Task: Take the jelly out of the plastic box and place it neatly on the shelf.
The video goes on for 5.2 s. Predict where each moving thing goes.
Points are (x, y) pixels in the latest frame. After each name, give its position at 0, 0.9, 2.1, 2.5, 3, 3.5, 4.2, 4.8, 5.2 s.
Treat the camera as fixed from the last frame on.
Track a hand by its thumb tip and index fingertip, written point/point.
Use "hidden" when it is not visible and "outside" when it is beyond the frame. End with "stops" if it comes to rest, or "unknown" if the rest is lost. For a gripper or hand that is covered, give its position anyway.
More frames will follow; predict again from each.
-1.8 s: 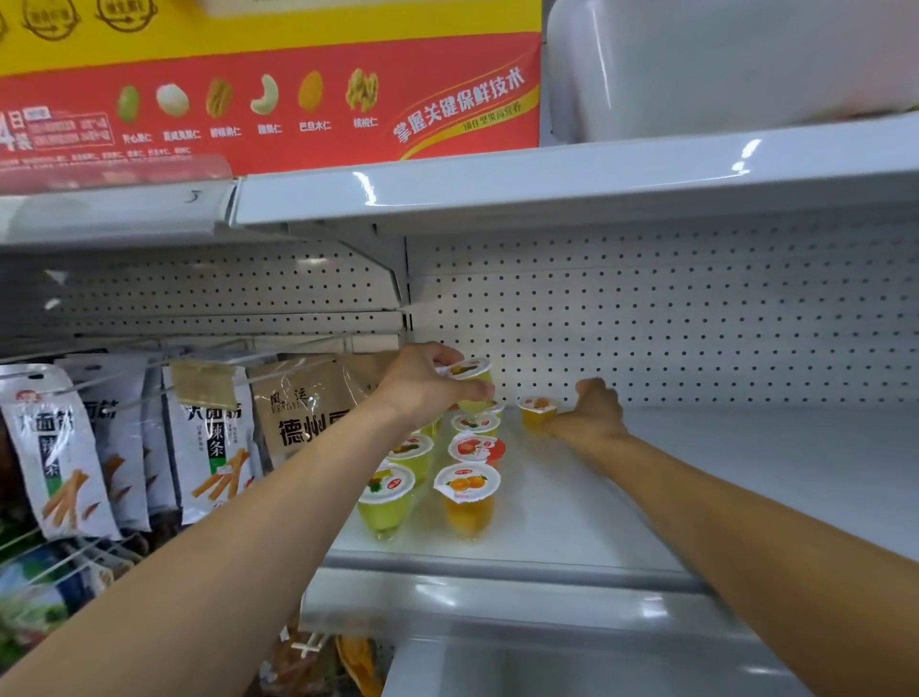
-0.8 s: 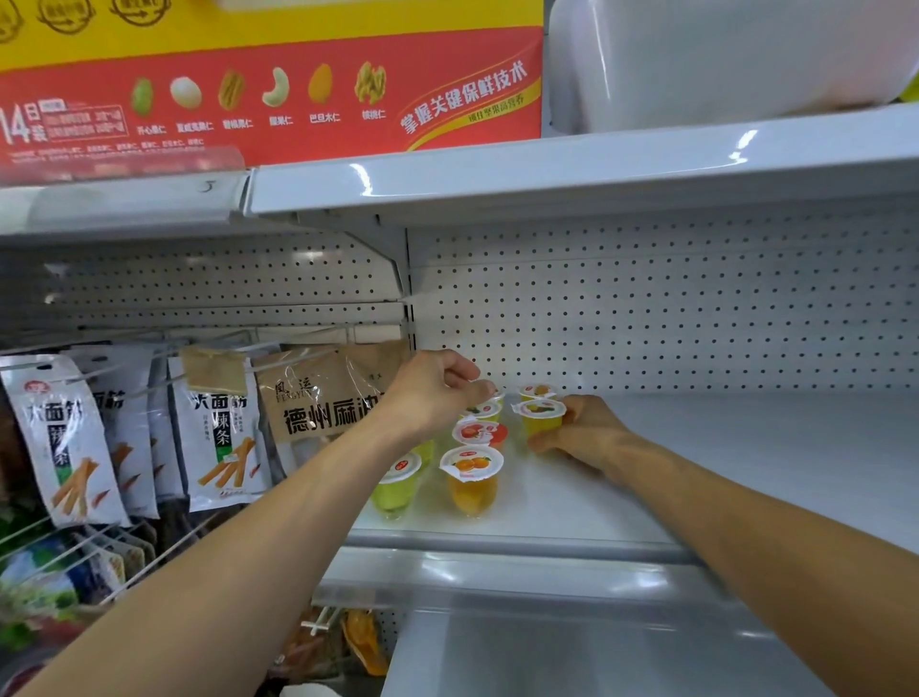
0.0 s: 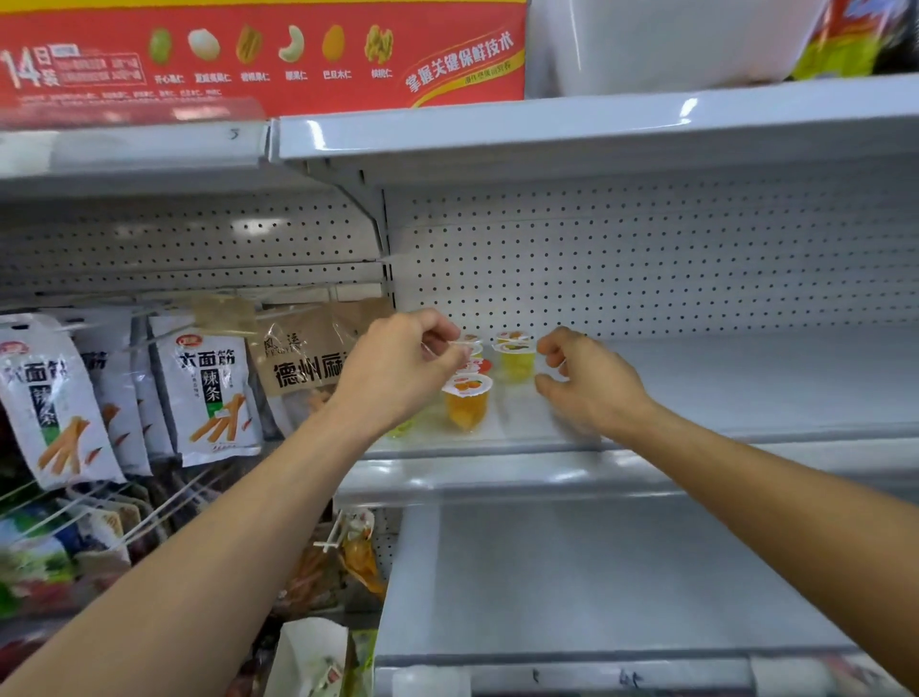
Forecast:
yellow-green jelly cup: hidden hidden outside outside outside (515, 452) (528, 379) (527, 374) (526, 371)
yellow-green jelly cup: hidden hidden hidden outside outside (402, 445) (444, 355) (487, 353) (537, 380)
left hand: (469, 345)/(461, 339) outside outside outside outside (433, 444)/(409, 420) (477, 353)/(451, 337) (525, 349)/(492, 328) (502, 366)/(489, 358)
right hand: (537, 377)/(542, 349) outside outside outside outside (490, 466)/(508, 430) (514, 389)/(520, 377) (481, 401)/(484, 363) (520, 410)/(525, 378)

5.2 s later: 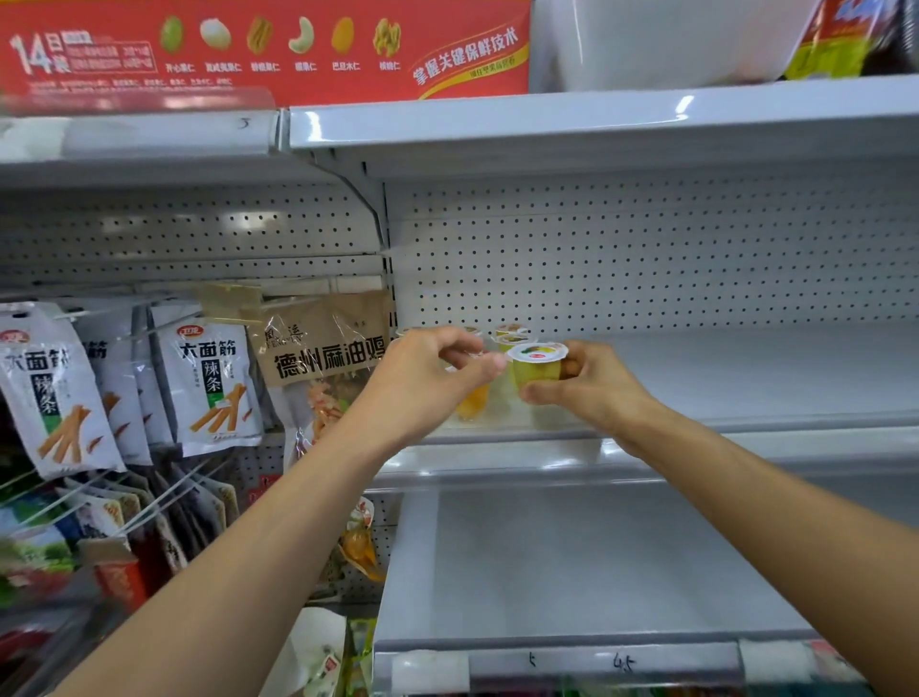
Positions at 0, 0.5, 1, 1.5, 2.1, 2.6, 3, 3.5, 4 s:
yellow-green jelly cup: (537, 369) (533, 386) stops
yellow-green jelly cup: hidden hidden hidden hidden hidden hidden outside outside (425, 594)
yellow-green jelly cup: hidden hidden hidden hidden hidden hidden outside outside (333, 590)
left hand: (504, 354)/(491, 347) (471, 392)/(464, 390) (449, 458)/(442, 440) outside outside outside outside outside (358, 596)/(352, 556)
right hand: (521, 399)/(525, 368) (509, 416)/(532, 392) (552, 427)/(576, 377) outside outside outside outside outside (432, 594)/(433, 554)

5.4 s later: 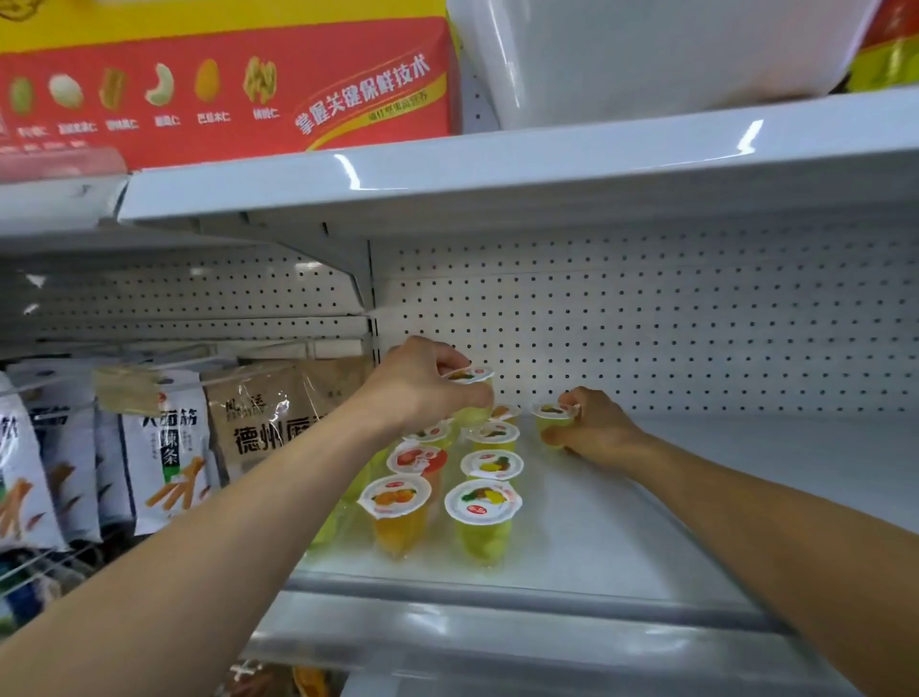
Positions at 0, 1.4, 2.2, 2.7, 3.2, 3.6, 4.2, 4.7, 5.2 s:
yellow-green jelly cup: (470, 394) (554, 445) stops
left hand: (495, 393)/(475, 368) (511, 412)/(493, 395) (440, 477)/(430, 441) outside outside outside outside outside outside
right hand: (542, 435)/(557, 402) (546, 474)/(553, 449) (579, 495)/(582, 443) outside outside outside outside outside outside

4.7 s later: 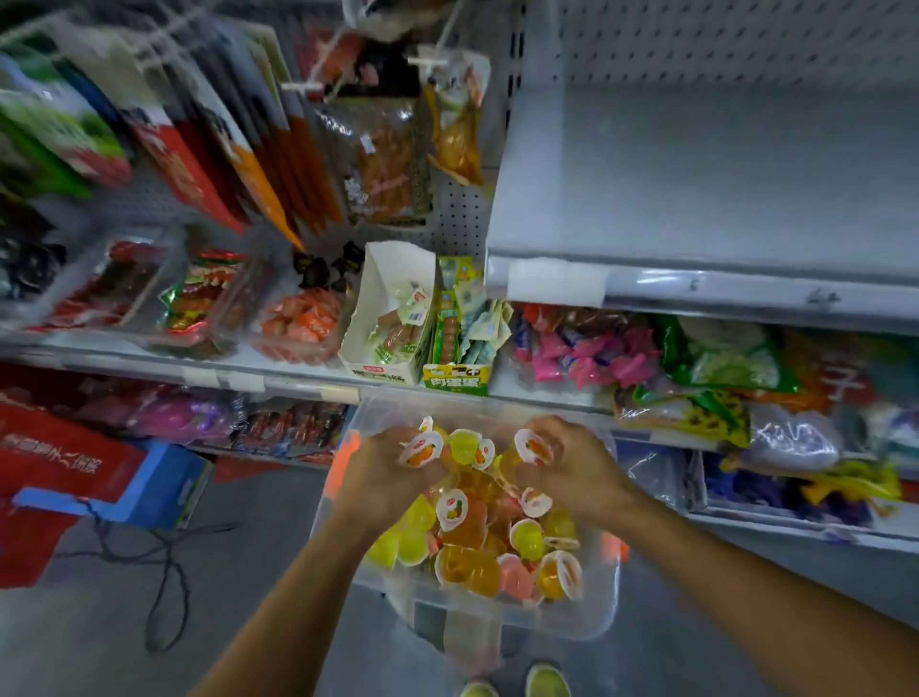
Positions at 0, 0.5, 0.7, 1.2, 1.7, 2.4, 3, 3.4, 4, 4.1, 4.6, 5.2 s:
orange jelly cup: (533, 450) (684, 296) outside hidden outside outside hidden hidden outside stops
orange jelly cup: (422, 453) (454, 288) (586, 46) hidden hidden hidden hidden hidden outside outside outside outside
left hand: (448, 471)/(436, 454) (506, 301)/(485, 267) (659, 80)/(654, 8) unknown
right hand: (509, 475)/(516, 436) (641, 331)/(646, 238) (835, 139)/(838, 1) unknown

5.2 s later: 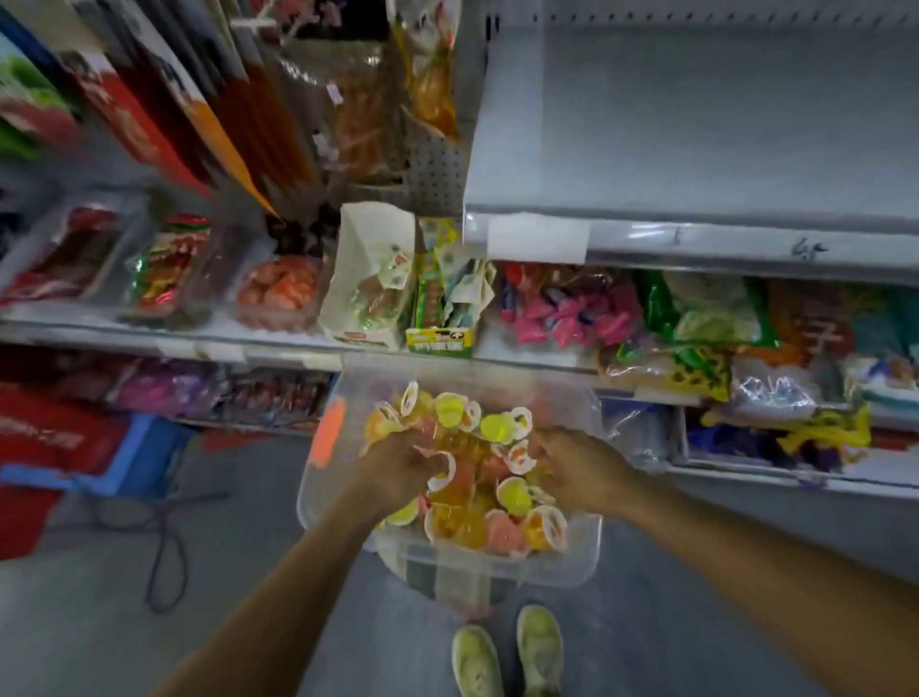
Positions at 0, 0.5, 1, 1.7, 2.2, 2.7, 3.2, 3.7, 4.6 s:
yellow-green jelly cup: hidden (506, 457) (517, 426) hidden hidden hidden hidden hidden hidden
yellow-green jelly cup: hidden hidden (442, 430) (573, 234) hidden hidden hidden hidden outside
left hand: (455, 459)/(439, 454) (433, 483)/(457, 457) (461, 454)/(454, 427) (622, 229)/(583, 162) unknown
right hand: (539, 475)/(528, 453) (577, 513)/(554, 499) (493, 458)/(508, 424) (822, 265)/(851, 172) unknown

